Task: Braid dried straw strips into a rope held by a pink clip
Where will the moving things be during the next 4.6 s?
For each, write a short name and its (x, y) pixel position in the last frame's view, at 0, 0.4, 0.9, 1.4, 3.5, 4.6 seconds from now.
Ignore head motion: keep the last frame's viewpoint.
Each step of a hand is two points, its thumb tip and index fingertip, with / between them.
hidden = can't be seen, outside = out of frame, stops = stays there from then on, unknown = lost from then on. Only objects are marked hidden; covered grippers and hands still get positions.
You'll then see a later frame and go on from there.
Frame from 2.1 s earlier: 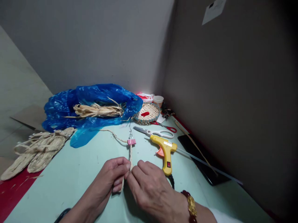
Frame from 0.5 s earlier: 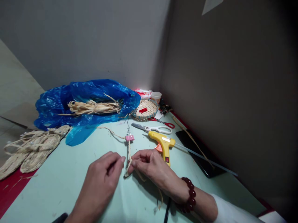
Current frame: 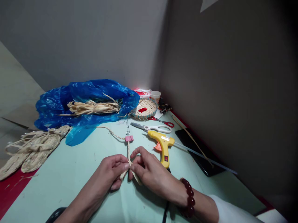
left hand: (134, 162)/(131, 167) (134, 162)/(127, 170) (133, 161)/(128, 170) (131, 161)/(129, 167) (130, 183)/(136, 181) (134, 161)/(130, 169)
right hand: (131, 165)/(130, 163) (137, 164)/(137, 171) (135, 182)/(129, 181) (132, 165)/(130, 163) (130, 166)/(127, 171) (139, 167)/(136, 168)

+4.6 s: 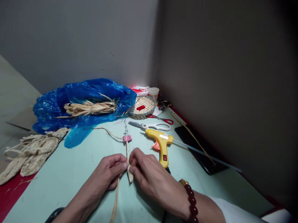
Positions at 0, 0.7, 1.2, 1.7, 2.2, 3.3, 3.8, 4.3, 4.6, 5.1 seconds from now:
left hand: (131, 162)/(127, 170) (134, 163)/(127, 171) (128, 159)/(125, 167) (129, 159)/(128, 168) (127, 157)/(127, 169) (128, 161)/(125, 160) (129, 159)/(126, 159) (130, 161)/(126, 161) (129, 162)/(124, 163) (128, 161)/(126, 161)
right hand: (135, 168)/(132, 169) (128, 177)/(128, 184) (139, 163)/(137, 165) (134, 163)/(134, 167) (128, 162)/(127, 164) (130, 163)/(130, 168) (127, 161)/(128, 168) (130, 161)/(127, 164) (131, 161)/(128, 166) (124, 165)/(127, 170)

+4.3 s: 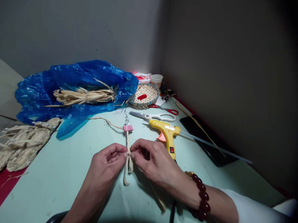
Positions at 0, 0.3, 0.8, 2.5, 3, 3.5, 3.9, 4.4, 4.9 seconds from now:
braided straw rope: (128, 150) (128, 150) (127, 149) (127, 148) (126, 148) (125, 148) (119, 146) (120, 151) (122, 145)
long dried straw strip: (200, 127) (200, 127) (200, 127) (200, 127) (198, 116) (162, 147) (136, 149) (135, 154) (129, 153)
left hand: (134, 154)/(129, 154) (134, 155)/(127, 155) (132, 154)/(129, 154) (137, 156)/(130, 158) (133, 150)/(129, 158) (130, 148)/(127, 157) (123, 146)/(121, 156) (125, 149)/(120, 143) (131, 151)/(128, 159)
right hand: (134, 154)/(130, 157) (135, 153)/(132, 159) (127, 159)/(131, 163) (182, 123)/(179, 125) (210, 121)/(202, 119) (165, 148)/(162, 149) (143, 154)/(139, 156) (144, 162)/(139, 164) (142, 164)/(140, 164)

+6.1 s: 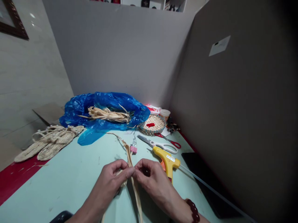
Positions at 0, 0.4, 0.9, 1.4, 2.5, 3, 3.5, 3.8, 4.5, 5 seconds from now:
long dried straw strip: (133, 175) (131, 175) (131, 175) (132, 176) (129, 184) (131, 181) (130, 180) (136, 203) (143, 193) (142, 191)
left hand: (136, 165)/(127, 175) (134, 167)/(130, 174) (135, 168)/(131, 175) (135, 171)/(134, 174) (134, 172)/(129, 180) (134, 169)/(131, 176) (134, 170)/(129, 177) (132, 167)/(128, 174) (134, 167)/(130, 160) (136, 167)/(131, 171)

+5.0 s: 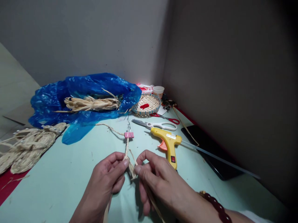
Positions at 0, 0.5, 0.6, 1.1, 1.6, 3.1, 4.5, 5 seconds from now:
long dried straw strip: (145, 185) (137, 171) (136, 171) (136, 172) (143, 189) (142, 193) (147, 202) (145, 194)
left hand: (134, 157)/(130, 161) (135, 159)/(131, 158) (135, 160)/(131, 158) (135, 158)/(131, 159) (134, 158)/(132, 162) (135, 159)/(131, 164) (130, 164)/(129, 169) unknown
right hand: (135, 164)/(135, 171) (134, 172)/(133, 174) (135, 172)/(134, 180) (135, 172)/(137, 183) (134, 165)/(134, 177) (131, 170)/(133, 170) (135, 168)/(136, 175) (131, 167)/(129, 173)

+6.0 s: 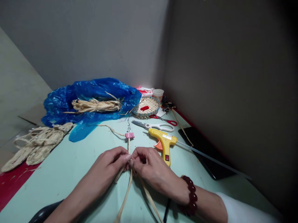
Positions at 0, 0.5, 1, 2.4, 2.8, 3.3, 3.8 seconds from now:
left hand: (132, 154)/(130, 163) (131, 157)/(129, 163) (133, 156)/(131, 159) (125, 153)/(123, 148) (124, 155)/(125, 149) (130, 175)/(136, 172) (130, 154)/(132, 156)
right hand: (134, 160)/(134, 167) (137, 160)/(138, 170) (135, 163)/(132, 158) (125, 155)/(127, 165) (126, 157)/(128, 163) (128, 157)/(126, 163) (131, 156)/(129, 158)

